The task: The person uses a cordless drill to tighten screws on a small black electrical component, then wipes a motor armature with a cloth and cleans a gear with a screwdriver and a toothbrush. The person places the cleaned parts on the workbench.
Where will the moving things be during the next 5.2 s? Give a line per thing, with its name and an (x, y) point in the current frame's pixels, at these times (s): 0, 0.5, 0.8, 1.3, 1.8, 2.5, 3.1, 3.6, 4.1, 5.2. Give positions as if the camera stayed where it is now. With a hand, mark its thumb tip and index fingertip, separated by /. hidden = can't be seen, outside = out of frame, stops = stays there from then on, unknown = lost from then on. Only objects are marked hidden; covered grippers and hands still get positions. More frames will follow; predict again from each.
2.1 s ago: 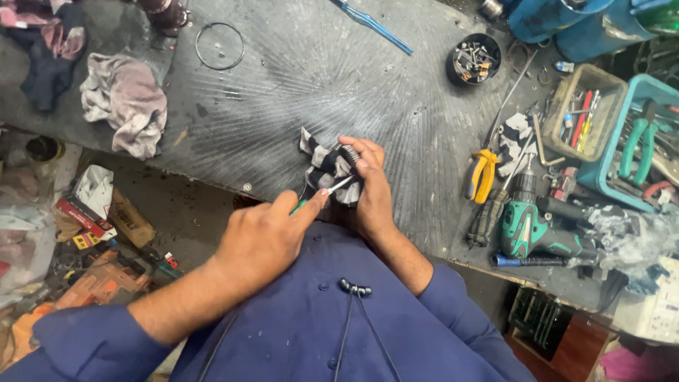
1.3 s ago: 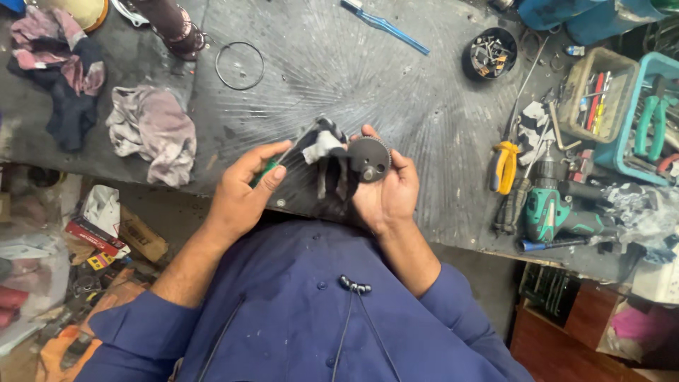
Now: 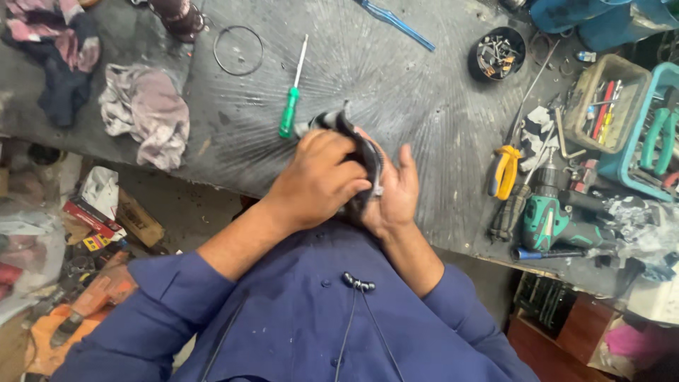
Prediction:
round metal gear: (372, 162) (373, 167) (374, 170) (367, 185) (342, 186) (350, 193) (351, 188) (351, 187) (347, 180) (349, 179)
black and grey striped cloth: (350, 143) (364, 175) (292, 126) (306, 135) (286, 144) (329, 152) (278, 129) stops
pink and navy rag: (55, 51) (55, 51) (55, 51) (55, 51) (55, 51) (55, 51) (55, 51) (28, 35) (21, 23) (34, 72)
left hand: (356, 179)/(348, 162) (352, 145)/(351, 139) (283, 120)/(276, 111) (290, 143)/(311, 122) (247, 140)/(279, 125) (329, 184)/(328, 176) (79, 50)/(17, 11) (41, 79)/(25, 63) (54, 32)/(20, 15) (85, 111)/(42, 55)
right hand: (404, 151)/(356, 136) (400, 154)/(343, 168) (413, 149)/(360, 146) (365, 171)/(374, 144) (358, 181)/(365, 166) (352, 186)/(355, 170) (343, 201)/(354, 173) (356, 194)/(364, 179) (355, 197)/(355, 177) (351, 189)/(353, 170)

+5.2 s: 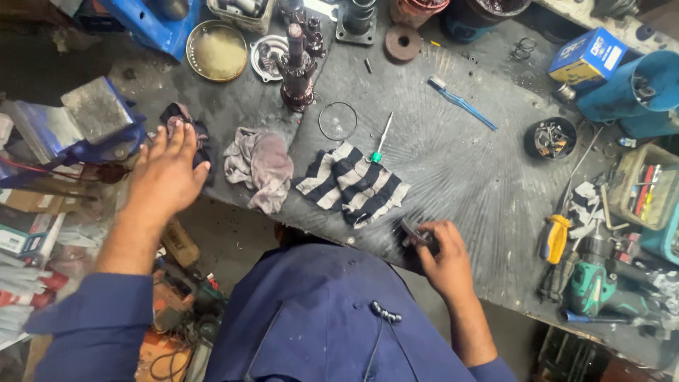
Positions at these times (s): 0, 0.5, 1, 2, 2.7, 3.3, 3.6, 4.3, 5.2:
round metal gear: (417, 235) (418, 223) (417, 225) (408, 212) (414, 217) stops
pink and navy rag: (186, 133) (200, 150) stops
blue toothbrush: (464, 104) (464, 104) (477, 120) hidden (380, 216) (383, 222) (388, 219) (396, 225) (409, 225)
left hand: (211, 162)/(190, 119) (428, 129)/(426, 118) (485, 110)/(483, 109) (191, 73)/(187, 56) (374, 232)/(381, 211) (381, 240)/(385, 220) (385, 237)/(389, 218) (395, 242)/(398, 222) (402, 242)/(407, 222)
right hand: (418, 243)/(422, 228) (420, 231)/(421, 217) (404, 244)/(423, 210) (391, 218)/(416, 200) (395, 230)/(415, 207) stops

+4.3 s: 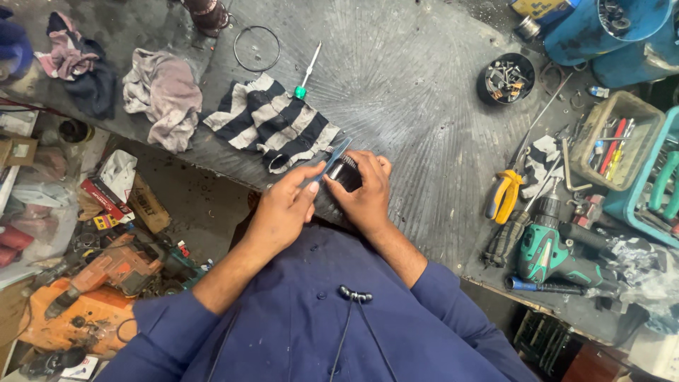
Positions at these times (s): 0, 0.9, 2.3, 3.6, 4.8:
round metal gear: (344, 170) (345, 166) (428, 249) outside hidden
blue toothbrush: (323, 172) (333, 171) (337, 129) hidden hidden
left hand: (316, 188)/(323, 168) (322, 188)/(331, 167) (396, 247)/(398, 217) outside outside/(453, 372)
right hand: (328, 179)/(346, 154) (331, 182)/(348, 154) (412, 272)/(450, 248) outside (618, 374)/(646, 353)

